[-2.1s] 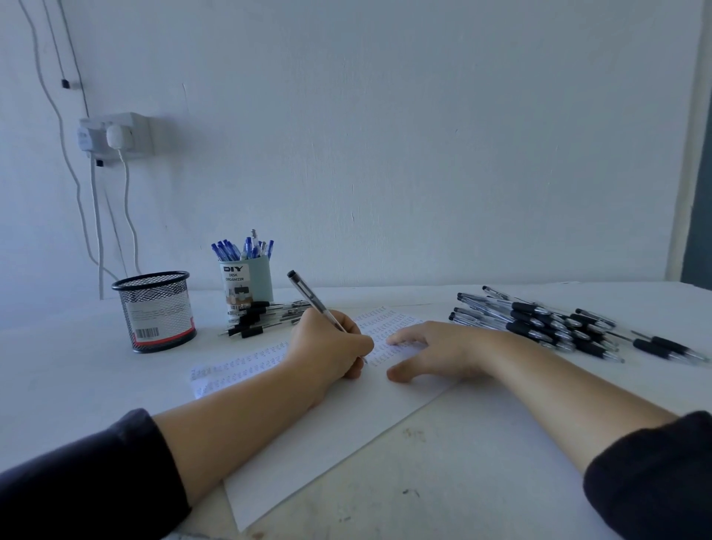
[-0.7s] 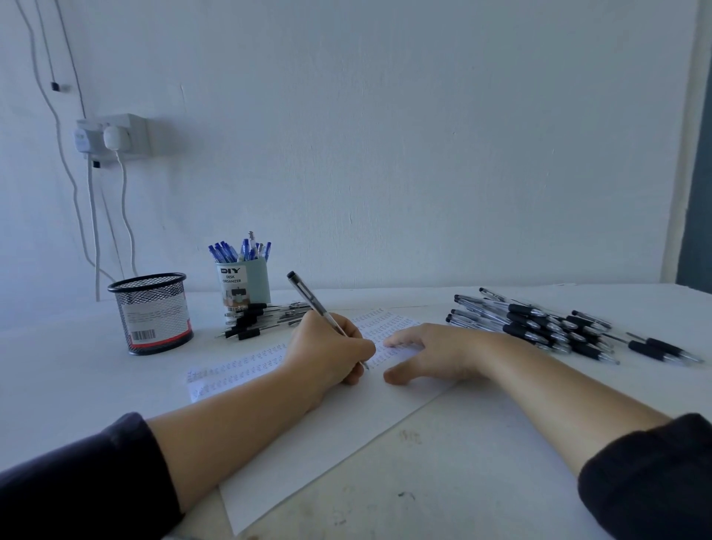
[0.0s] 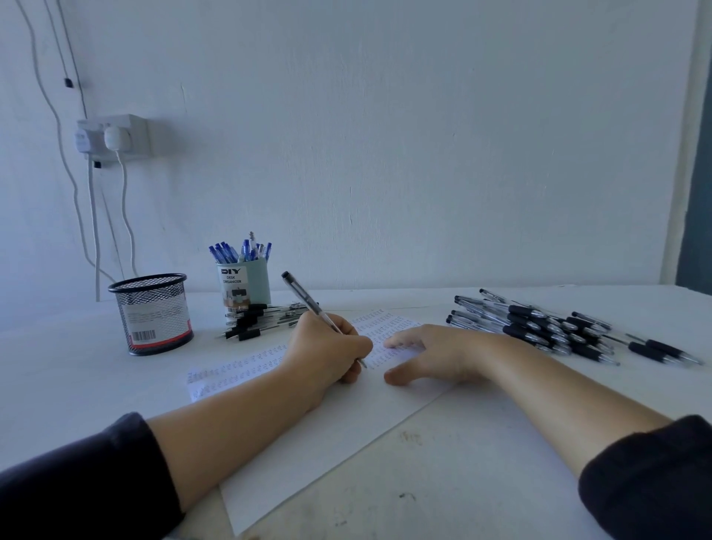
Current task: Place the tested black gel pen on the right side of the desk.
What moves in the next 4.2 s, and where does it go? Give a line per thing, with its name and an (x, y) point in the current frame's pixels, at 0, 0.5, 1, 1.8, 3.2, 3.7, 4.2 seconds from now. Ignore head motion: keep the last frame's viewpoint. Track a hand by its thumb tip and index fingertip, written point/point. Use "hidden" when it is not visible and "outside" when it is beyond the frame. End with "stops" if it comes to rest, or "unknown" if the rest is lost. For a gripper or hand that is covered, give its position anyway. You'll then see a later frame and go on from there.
black gel pen: (323, 316) (271, 293) (292, 307) (336, 316) (468, 321) (443, 319) (443, 319)
left hand: (359, 349)/(358, 346) (299, 312)/(298, 304) (299, 290)/(309, 296) (341, 308)/(317, 291) (336, 334)/(341, 340) (336, 332)/(341, 336) (254, 289)/(268, 288)
right hand: (381, 378)/(376, 340) (381, 377)/(376, 340) (382, 379)/(377, 342) (365, 348)/(367, 314) (500, 322)/(484, 304) (453, 322)/(461, 303) (386, 364)/(386, 331)

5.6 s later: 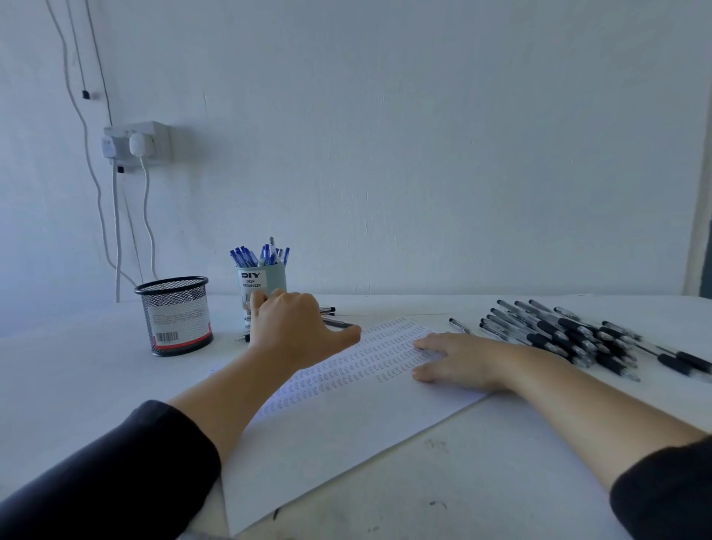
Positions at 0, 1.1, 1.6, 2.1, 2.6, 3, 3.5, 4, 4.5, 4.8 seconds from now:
black gel pen: (325, 321) (336, 320) (336, 320) (340, 322) (339, 323) (340, 322) (340, 322) (342, 322) (343, 322) (309, 305)
left hand: (357, 323)/(304, 335) (377, 348)/(370, 340) (371, 357)/(368, 348) (372, 362)/(372, 354) (372, 360)/(370, 354) (372, 361)/(372, 353) (372, 363)/(374, 357) (374, 361)/(376, 358) (375, 362)/(376, 357) (349, 315)/(351, 321)

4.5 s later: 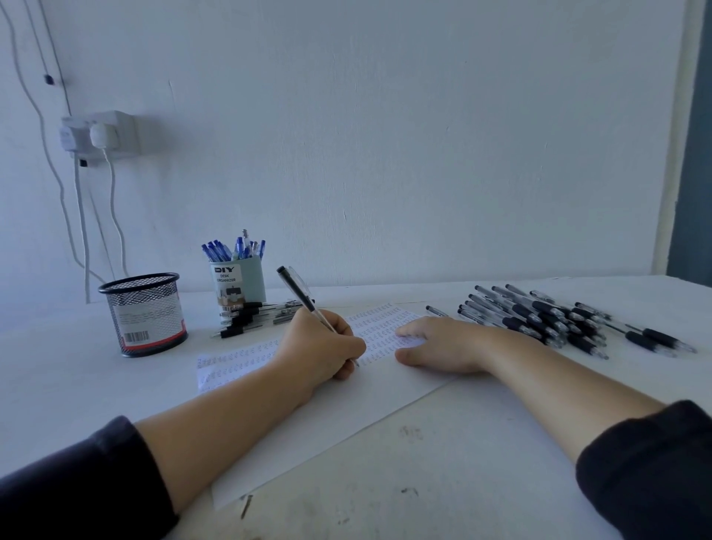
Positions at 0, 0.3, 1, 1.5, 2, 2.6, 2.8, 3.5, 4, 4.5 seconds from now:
black gel pen: (318, 314) (282, 298) (277, 290) (309, 301) (370, 304) (462, 317) (460, 316) (454, 314) stops
white paper sheet with scribbles: (320, 393) (320, 393) (330, 398) stops
left hand: (352, 352)/(353, 347) (325, 307)/(326, 312) (282, 276)/(297, 288) (317, 281)/(326, 292) (353, 298)/(333, 288) (344, 314)/(344, 312) (328, 301)/(333, 303) (291, 315)/(282, 291) (278, 325)/(274, 315) (264, 306)/(271, 316)
right hand: (391, 352)/(389, 326) (391, 350)/(390, 326) (400, 359)/(387, 333) (392, 352)/(384, 330) (381, 310)/(390, 324) (483, 310)/(489, 311) (428, 316)/(435, 317) (376, 356)/(379, 325) (378, 354)/(377, 323) (384, 357)/(382, 327)

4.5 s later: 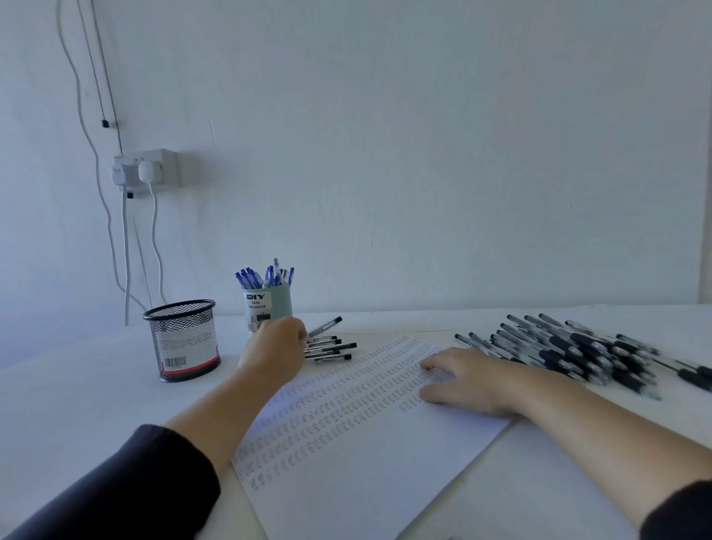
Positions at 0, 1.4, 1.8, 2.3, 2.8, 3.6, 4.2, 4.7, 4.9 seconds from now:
black gel pen: (308, 334) (319, 312) (341, 338) (345, 347) (349, 348) stops
left hand: (295, 334)/(302, 344) (330, 283)/(347, 331) (387, 365)/(383, 358) (392, 380)/(387, 374) (387, 385)/(388, 378) stops
right hand: (416, 389)/(412, 357) (404, 406)/(414, 358) (408, 400)/(415, 356) (408, 400)/(414, 356) (408, 399)/(414, 355) (408, 399)/(414, 356) (408, 400)/(414, 356) (427, 382)/(414, 356) (427, 383)/(414, 356)

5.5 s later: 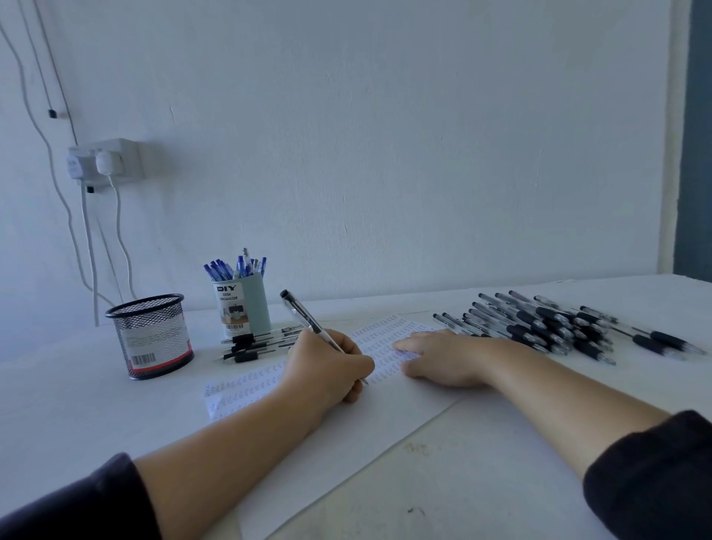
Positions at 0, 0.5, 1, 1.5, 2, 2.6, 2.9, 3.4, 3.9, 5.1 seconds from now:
black gel pen: (324, 334) (326, 335) (300, 325) (272, 317) (285, 322) (331, 332) (344, 327) (459, 335) hidden hidden
white paper sheet with scribbles: (333, 414) (333, 414) (333, 414) (340, 419) (341, 433) (342, 434) (342, 434) (342, 434) (342, 434) (312, 426)
left hand: (360, 368)/(362, 367) (361, 370)/(364, 368) (346, 338)/(349, 342) (275, 301)/(285, 306) (285, 308)/(291, 317) (322, 317)/(307, 309) (334, 311)/(324, 306) (335, 333)/(340, 334) (349, 349)/(353, 350) (282, 341)/(289, 343)
right hand: (400, 365)/(388, 340) (400, 363)/(388, 340) (404, 363)/(402, 355) (405, 371)/(381, 348) (401, 378)/(373, 357) (385, 323)/(371, 330) (373, 345)/(383, 355) (481, 329)/(499, 327) (483, 323)/(457, 328) (388, 362)/(389, 338)

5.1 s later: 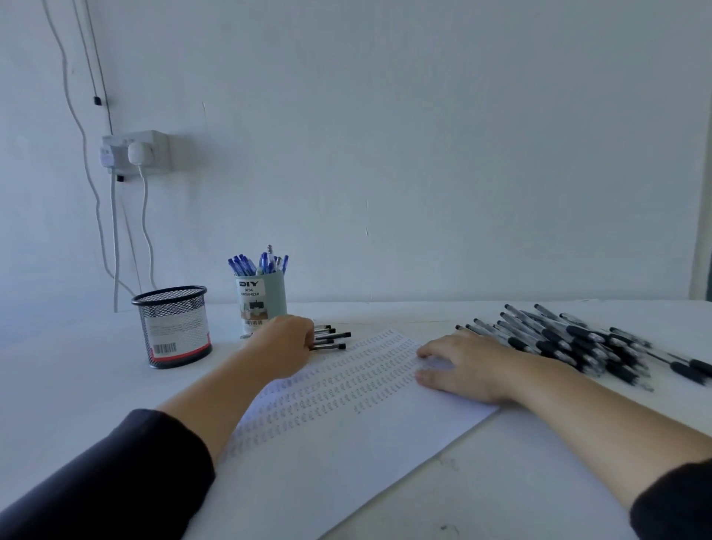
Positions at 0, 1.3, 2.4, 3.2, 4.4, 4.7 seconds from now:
black gel pen: hidden (320, 319) (337, 335) stops
white paper sheet with scribbles: (332, 430) (334, 427) (346, 421) stops
left hand: (301, 341)/(308, 344) (328, 326)/(321, 312) (382, 370)/(379, 364) (371, 377)/(371, 372) (372, 378)/(373, 376) (371, 378)/(374, 377)
right hand: (410, 370)/(410, 346) (394, 414)/(402, 354) (408, 392)/(413, 346) stops

